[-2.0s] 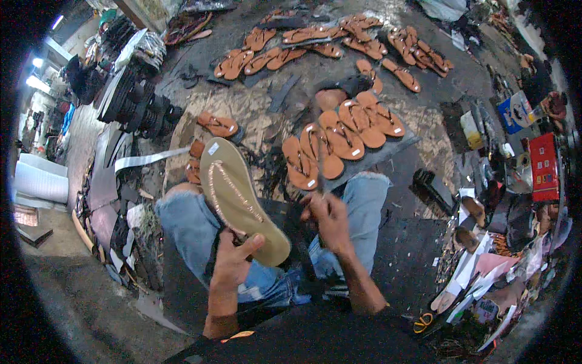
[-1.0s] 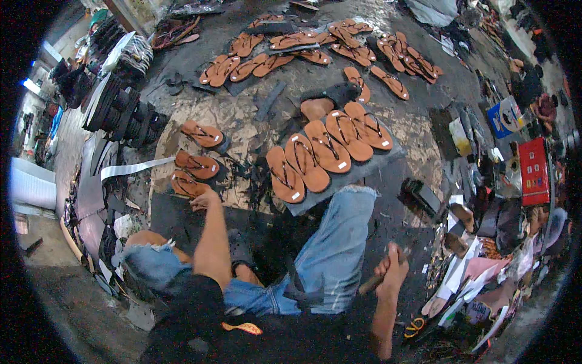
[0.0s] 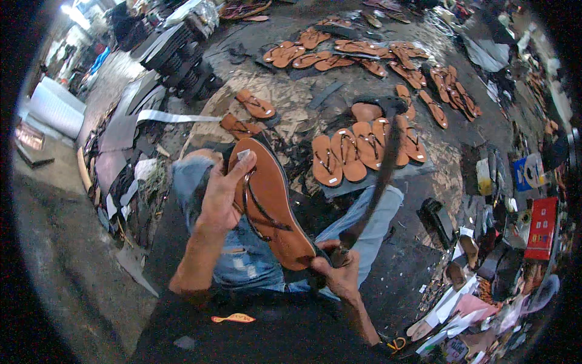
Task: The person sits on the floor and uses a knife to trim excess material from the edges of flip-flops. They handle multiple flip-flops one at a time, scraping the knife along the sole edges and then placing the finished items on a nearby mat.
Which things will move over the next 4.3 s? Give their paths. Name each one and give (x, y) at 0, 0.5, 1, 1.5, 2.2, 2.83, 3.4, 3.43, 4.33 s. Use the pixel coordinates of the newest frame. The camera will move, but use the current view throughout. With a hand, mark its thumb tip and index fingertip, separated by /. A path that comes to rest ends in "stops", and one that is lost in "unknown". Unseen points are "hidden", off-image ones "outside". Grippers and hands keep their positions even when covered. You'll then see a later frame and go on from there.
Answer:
long-bladed knife: (378, 191) (293, 231) (272, 196) (362, 128) (318, 203) (295, 207) (317, 171) (326, 163) (295, 225)
brown flip-flop with dark strap: (266, 205) (262, 235) (269, 222) (265, 170) (293, 166) (271, 174) (277, 182) (279, 182) (278, 232)
left hand: (236, 153)/(249, 148) (252, 182)/(260, 183) (267, 198)/(268, 191) (217, 155)/(225, 145) (298, 197)/(297, 188) (277, 210)/(275, 202) (272, 232)/(274, 224) (276, 233)/(275, 222) (272, 190)/(280, 188)
right hand: (322, 249)/(322, 242) (315, 284)/(318, 278) (305, 243)/(313, 239) (350, 168)/(344, 167) (334, 250)/(338, 247) (300, 224)/(305, 220) (307, 176)/(308, 175) (312, 165)/(311, 167) (319, 267)/(326, 261)

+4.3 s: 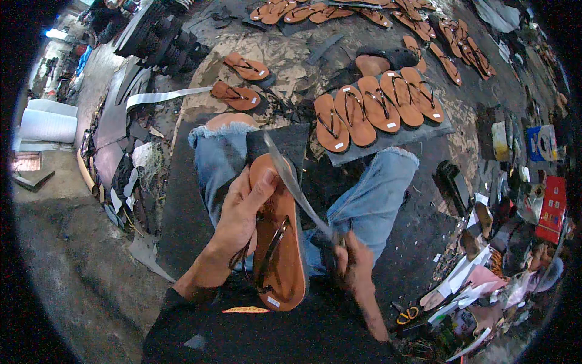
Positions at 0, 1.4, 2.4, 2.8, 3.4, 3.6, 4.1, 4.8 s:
long-bladed knife: (303, 200) (340, 176) (364, 148) (447, 142) (399, 194) (366, 181) (306, 191) (388, 114)
brown flip-flop with dark strap: (276, 235) (278, 149) (308, 180) hidden hidden hidden hidden hidden
brown flip-flop with dark strap: (236, 96) (236, 96) (236, 96) (236, 96) (240, 62) (254, 175) (269, 220) (248, 70)
left hand: (269, 171)/(280, 165) (301, 155)/(300, 143) (300, 234)/(302, 215) (219, 78)/(210, 71) (210, 39)/(212, 31) (236, 107)/(249, 113) (271, 167)/(277, 163) (203, 119)/(211, 99)
right hand: (330, 248)/(338, 239) (357, 224)/(360, 224) (337, 205)/(335, 204) (426, 159)/(409, 149) (411, 170)/(397, 168) (365, 181)/(356, 173) (335, 231)/(340, 230) (382, 137)/(370, 143)

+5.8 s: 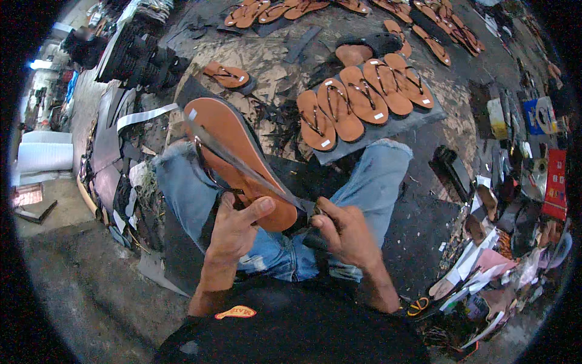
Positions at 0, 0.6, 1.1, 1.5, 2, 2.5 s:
long-bladed knife: (261, 180) (261, 158) (346, 98) (290, 228) (270, 202) (286, 177)
brown flip-flop with dark strap: (238, 164) (242, 167) (272, 193) (250, 250) (252, 246) (255, 233)
left hand: (270, 204)/(266, 184) (241, 186)/(254, 185) (256, 194)/(254, 175) (223, 193)/(237, 191) (242, 200)/(250, 197) (230, 188)/(249, 186)
right hand: (309, 211)/(317, 205) (293, 198)/(301, 192) (288, 160)/(291, 148) (328, 283)/(330, 280) (310, 243)/(316, 226) (289, 185)/(297, 182)

